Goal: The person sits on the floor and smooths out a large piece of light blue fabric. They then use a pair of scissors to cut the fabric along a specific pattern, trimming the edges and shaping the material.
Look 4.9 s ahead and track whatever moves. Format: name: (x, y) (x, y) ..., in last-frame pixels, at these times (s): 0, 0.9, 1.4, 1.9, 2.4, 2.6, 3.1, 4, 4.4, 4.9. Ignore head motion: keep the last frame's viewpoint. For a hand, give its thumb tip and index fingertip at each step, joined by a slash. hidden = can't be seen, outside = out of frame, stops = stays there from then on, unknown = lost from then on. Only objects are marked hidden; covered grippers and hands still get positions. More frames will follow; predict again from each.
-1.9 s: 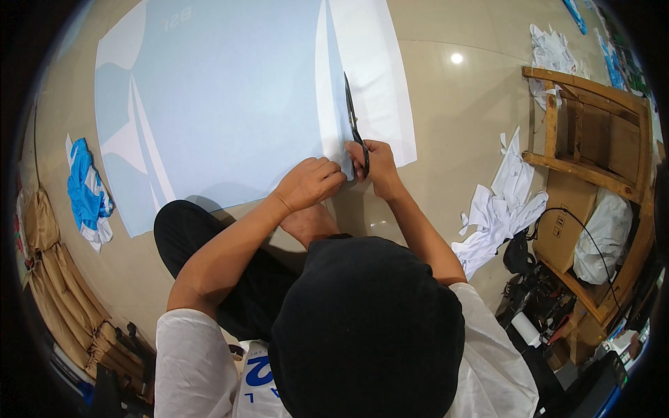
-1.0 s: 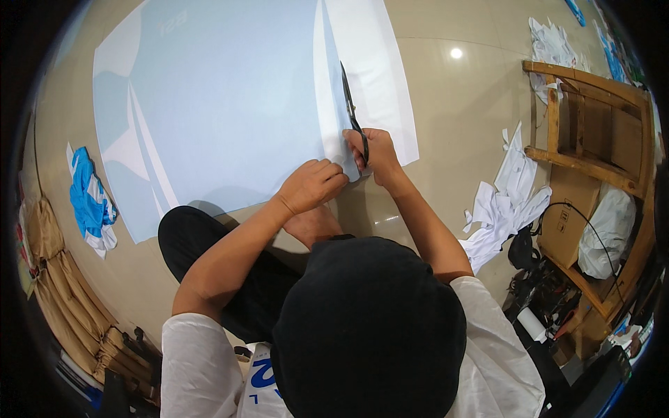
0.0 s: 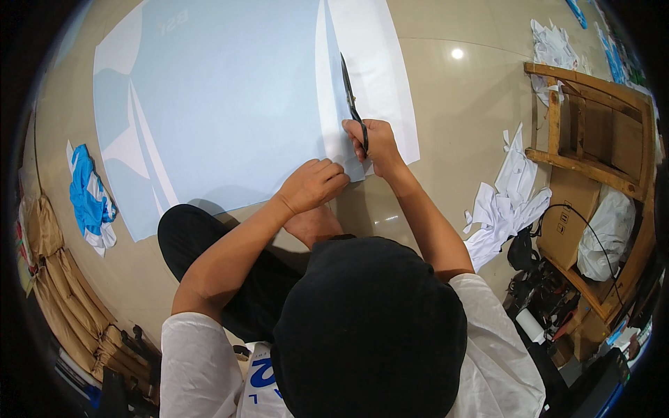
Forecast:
black scissors: (352, 104) (350, 93) (349, 89) (349, 80) (348, 78) (346, 70) (345, 67) (344, 57) (343, 54) (341, 48)
right hand: (346, 123)/(356, 139) (343, 112)/(356, 127) (341, 109)/(353, 120) (341, 98)/(350, 110) (339, 96)/(349, 108) (338, 87)/(348, 100) (337, 86)/(347, 96) (335, 76)/(345, 86) (334, 70)/(344, 81) (331, 64)/(342, 74)

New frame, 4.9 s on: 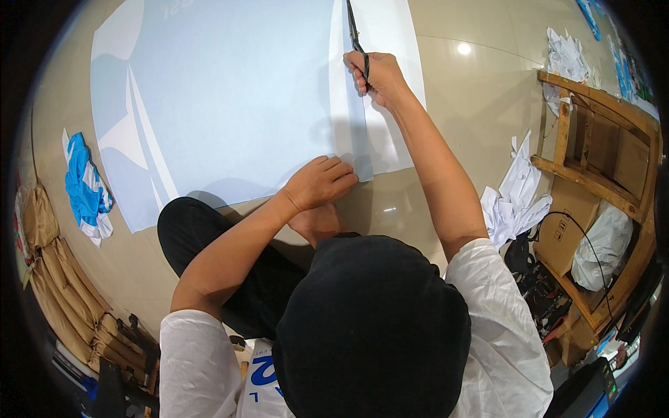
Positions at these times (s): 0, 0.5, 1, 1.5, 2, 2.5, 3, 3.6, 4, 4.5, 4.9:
black scissors: (356, 41) (354, 30) (354, 28) (353, 22) (354, 18) (353, 17) (353, 14) (385, 57) (404, 76) (446, 29) (385, 17)
large light blue fabric panel: (239, 94) (240, 93) (240, 93) (240, 94) (240, 94) (239, 94) (239, 93) (240, 92) (229, 93) (220, 58) (229, 42)
white fabric offcut strip: (395, 46) (395, 46) (395, 46) (395, 46) (395, 46) (395, 46) (395, 46) (397, 48) (388, 38) outside outside
left hand: (345, 185)/(352, 180) (344, 186)/(351, 181) (344, 188)/(352, 180) (344, 186)/(351, 182) (344, 187)/(351, 183) (344, 187)/(350, 182) (343, 188)/(351, 182) (346, 181)/(349, 175) (340, 174)/(341, 168) (328, 77)/(324, 49) (346, 26)/outside
right hand: (345, 57)/(356, 68) (345, 48)/(354, 58) (346, 48)/(356, 58) (343, 38)/(352, 49) (342, 29)/(351, 41) (341, 29)/(352, 39) (339, 24)/(350, 34) (375, 82)/(394, 95) (411, 106)/(417, 101) (435, 50)/(447, 60) (386, 31)/(404, 45)

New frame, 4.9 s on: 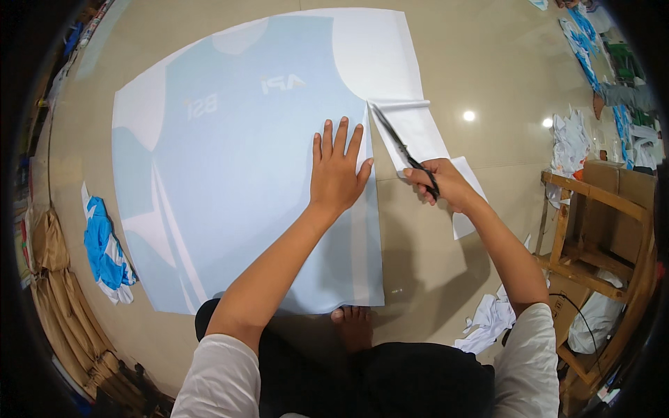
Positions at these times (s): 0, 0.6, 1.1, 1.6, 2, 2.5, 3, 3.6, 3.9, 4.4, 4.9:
black scissors: (406, 153) (413, 140) (408, 123) (404, 119) (403, 120) (403, 121) (400, 124) (397, 127) (392, 122) (388, 123) (384, 126)
large light blue fabric panel: (256, 167) (260, 154) (259, 154) (259, 156) (259, 156) (259, 156) (259, 157) (258, 157) (258, 157) hidden hidden
left hand: (368, 159)/(358, 127) (371, 157)/(364, 127) (332, 105)/(314, 80) stops
right hand: (406, 171)/(421, 183) (420, 164)/(436, 171) (419, 145)/(437, 147) (414, 142)/(432, 143) (413, 143)/(429, 144) (414, 144)/(430, 148) (412, 148)/(429, 152) (406, 151)/(422, 159) (399, 146)/(417, 155) (394, 146)/(407, 153) (388, 151)/(401, 159)

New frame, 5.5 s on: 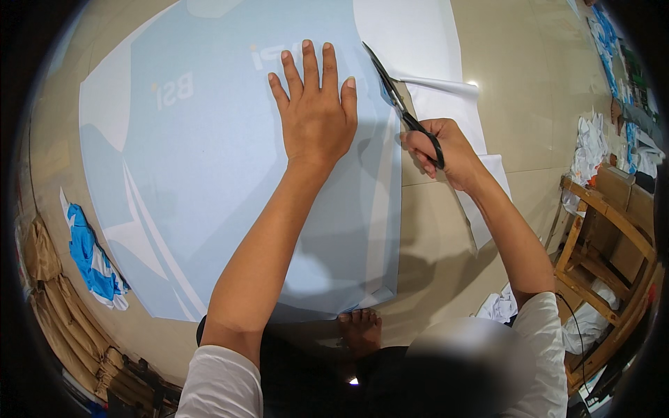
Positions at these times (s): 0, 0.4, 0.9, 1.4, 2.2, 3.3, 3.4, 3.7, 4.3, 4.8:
black scissors: (402, 109) (397, 109) (393, 110) (387, 100) (377, 94) (367, 75) (367, 75) (365, 76) (364, 65) (363, 66)
right hand: (403, 139)/(421, 150) (396, 139)/(412, 152) (389, 138)/(403, 154) (381, 127)/(396, 141) (368, 118)/(383, 135) (356, 94)/(368, 112) (355, 93)/(367, 111) (354, 95)/(364, 112) (352, 85)/(365, 103) (351, 87)/(364, 102)

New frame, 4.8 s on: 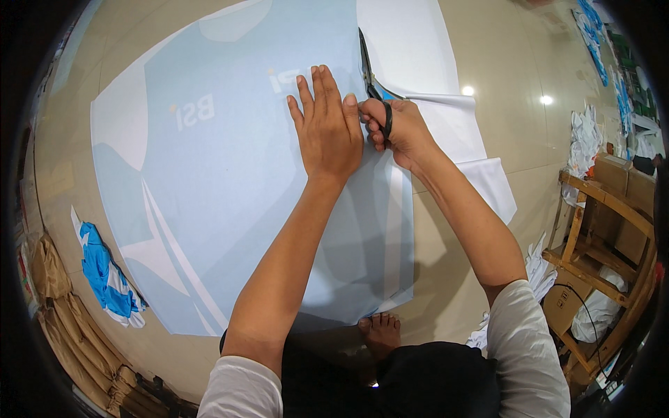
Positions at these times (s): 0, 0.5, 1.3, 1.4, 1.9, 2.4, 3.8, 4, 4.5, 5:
black scissors: (371, 87) (367, 76) (365, 66) (365, 65) (362, 63) (361, 55) (362, 45) (361, 46) (362, 35) (363, 33)
right hand: (361, 107)/(373, 120) (358, 93)/(367, 108) (352, 77)/(364, 92) (355, 78)/(361, 94) (352, 77)/(358, 90) (350, 66)/(356, 80) (347, 53)/(357, 66) (346, 55)/(355, 65) (346, 44)/(357, 56) (350, 45)/(356, 54)

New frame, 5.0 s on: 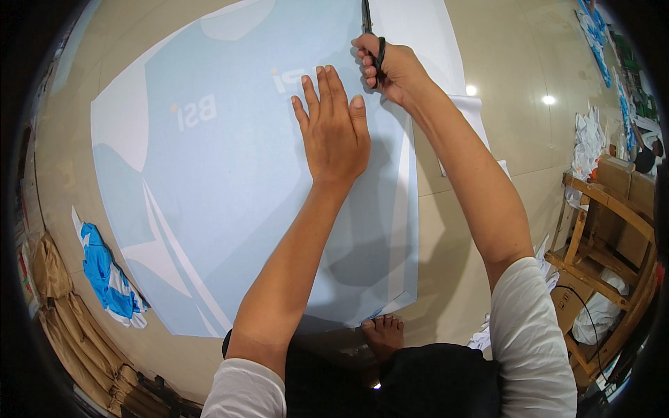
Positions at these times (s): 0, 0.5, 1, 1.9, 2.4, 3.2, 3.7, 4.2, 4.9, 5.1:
black scissors: (369, 32) (364, 18) (424, 34) (481, 280) (476, 287) (465, 310) stops
large light blue fabric panel: (266, 172) (263, 176) (266, 174) (270, 207) (258, 220) (250, 214) (246, 192) (255, 181) (291, 160) (312, 142)
white fabric offcut strip: (459, 100) (459, 100) (442, 119) (537, 245) stops
left hand: (355, 98)/(329, 70) (351, 100)/(326, 72) (354, 100)/(328, 72) (397, 236)/(395, 202) (420, 288)/(436, 265) (376, 270)/(368, 241) (257, 189)/(222, 165) (212, 151)/(181, 132) unknown
right hand: (355, 44)/(362, 54) (346, 23)/(356, 34) (424, 58)/(441, 61) (469, 281)/(474, 282) (459, 285)/(472, 291) (416, 226)/(430, 214) (378, 113)/(402, 110) (367, 79)/(385, 80) (425, 58)/(438, 66) (453, 48)/(466, 56)

